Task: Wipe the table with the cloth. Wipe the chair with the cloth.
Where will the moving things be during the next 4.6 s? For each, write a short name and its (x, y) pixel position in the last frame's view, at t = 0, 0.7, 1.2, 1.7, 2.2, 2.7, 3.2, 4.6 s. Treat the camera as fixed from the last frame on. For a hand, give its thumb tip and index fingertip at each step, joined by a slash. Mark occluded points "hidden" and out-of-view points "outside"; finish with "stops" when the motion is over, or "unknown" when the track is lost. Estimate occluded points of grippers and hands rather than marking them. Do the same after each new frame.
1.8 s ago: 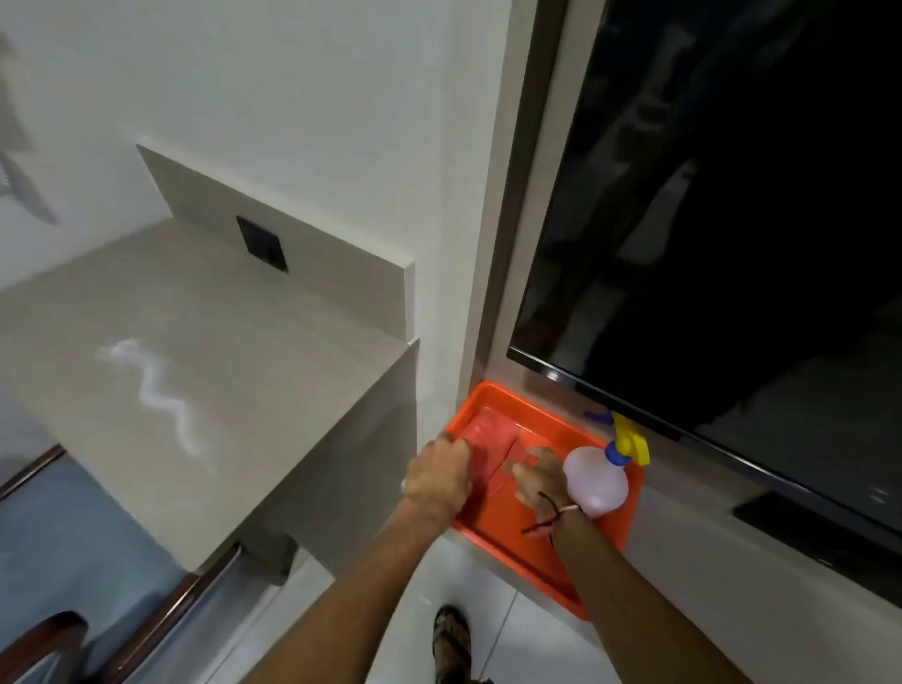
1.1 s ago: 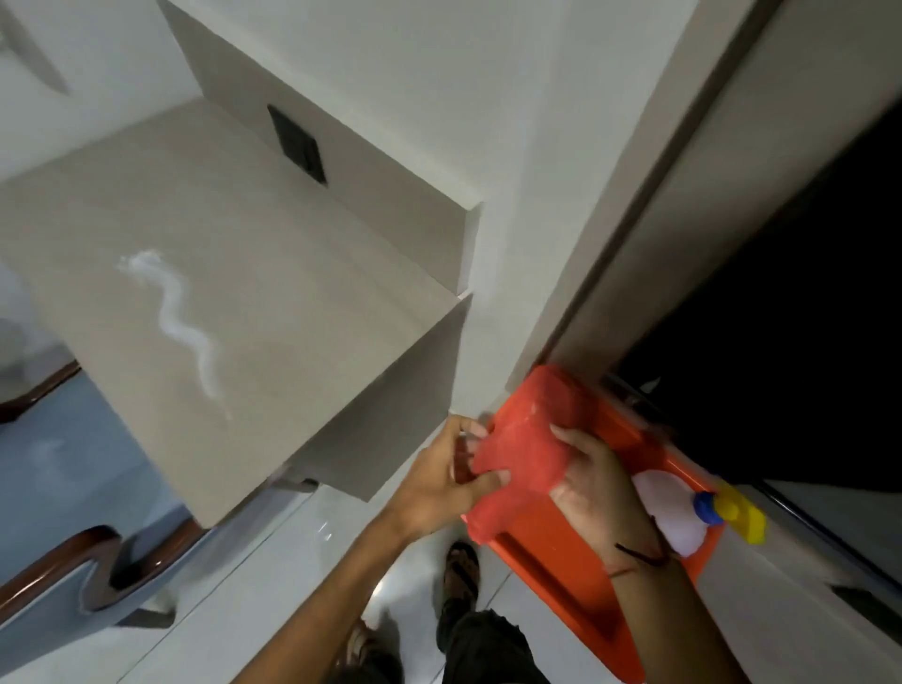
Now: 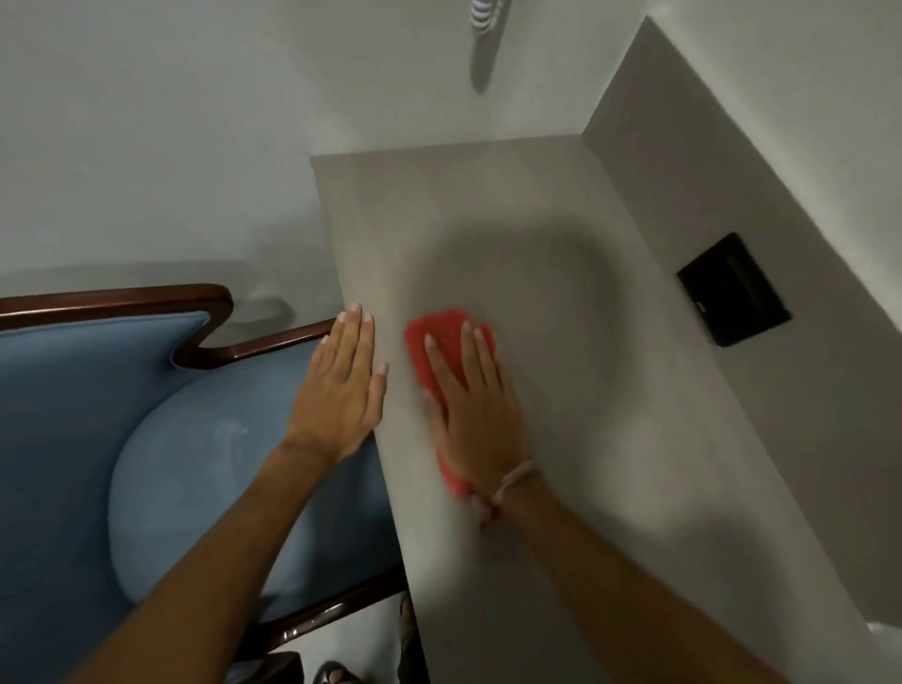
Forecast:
red cleaning cloth: (450, 392) (586, 464) (521, 300) (518, 408) (543, 491) (289, 529) (214, 492) (231, 519)
left hand: (377, 368)/(359, 323) (374, 372)/(355, 324) (362, 340)/(348, 293) (368, 373)/(353, 325) (373, 443)/(365, 388) (137, 518)/(128, 489) (153, 500)/(133, 473) (262, 504)/(231, 482)
right hand: (427, 391)/(438, 339) (568, 436)/(578, 389) (516, 298)/(524, 260) (517, 404)/(517, 357) (540, 494)/(550, 437) (290, 515)/(282, 464) (209, 525)/(181, 493) (262, 415)/(283, 385)

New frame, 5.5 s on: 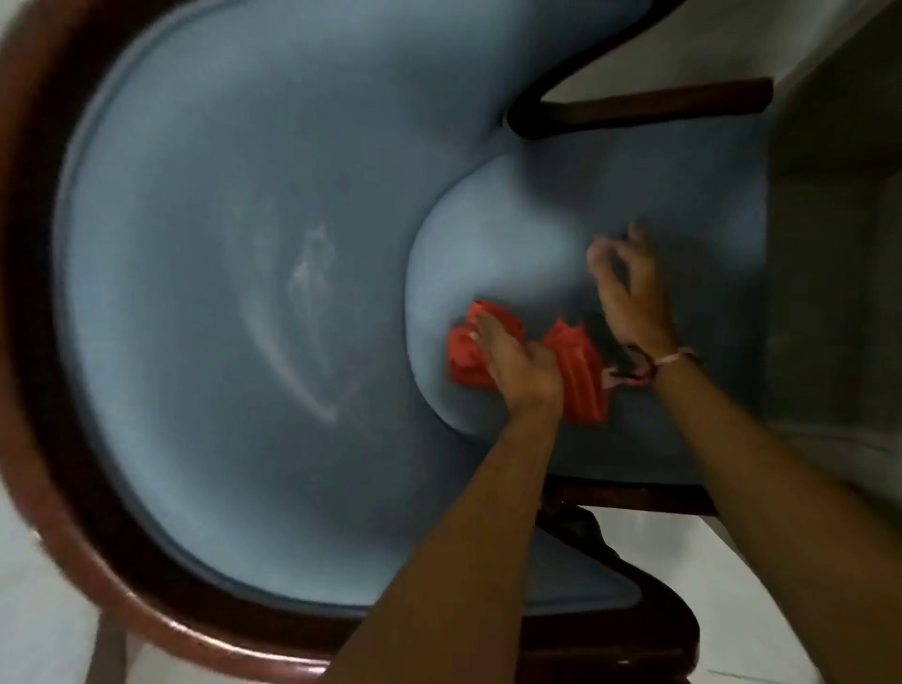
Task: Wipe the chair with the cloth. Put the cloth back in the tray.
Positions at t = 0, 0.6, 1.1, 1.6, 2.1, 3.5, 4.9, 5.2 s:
red cleaning cloth: (527, 361) (259, 254) (284, 346) (395, 330) (396, 358) hidden hidden hidden
left hand: (527, 345)/(487, 308) (38, 205)/(7, 109) (33, 190)/(9, 95) (36, 190)/(5, 88) (30, 188)/(6, 90) (20, 190)/outside unknown
right hand: (582, 254)/(573, 255) (266, 263)/(290, 210) (313, 297)/(287, 310) (362, 297)/(380, 311) (391, 351)/(410, 324) unknown

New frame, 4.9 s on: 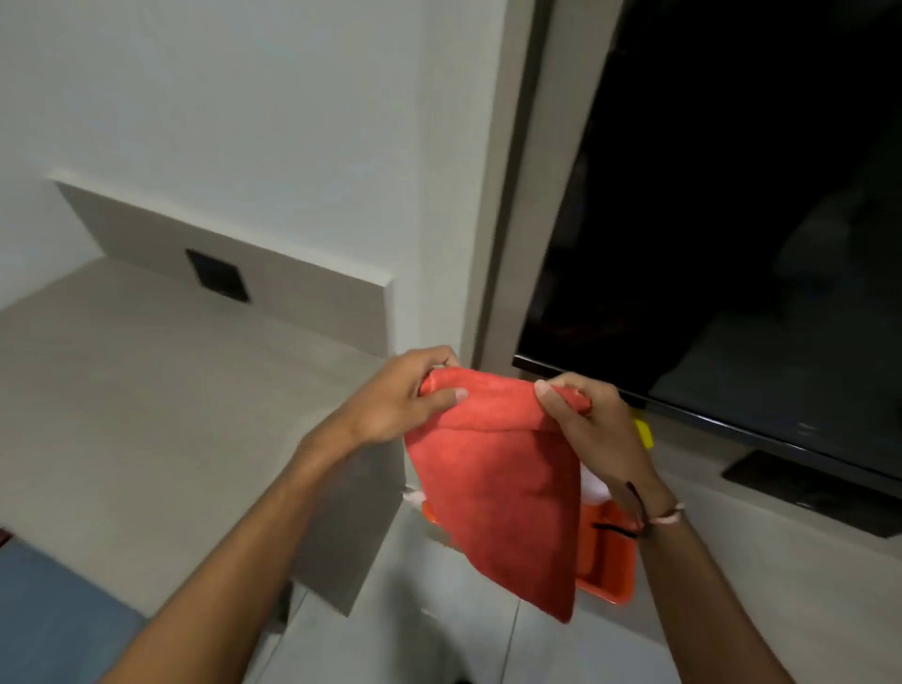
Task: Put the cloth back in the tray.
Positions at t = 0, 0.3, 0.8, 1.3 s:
left hand: (462, 395)/(452, 393) (468, 419)/(473, 415) (470, 451)/(484, 418) (501, 514)/(499, 480)
right hand: (538, 387)/(536, 407) (527, 423)/(528, 423) (526, 470)/(515, 423) (537, 488)/(524, 478)

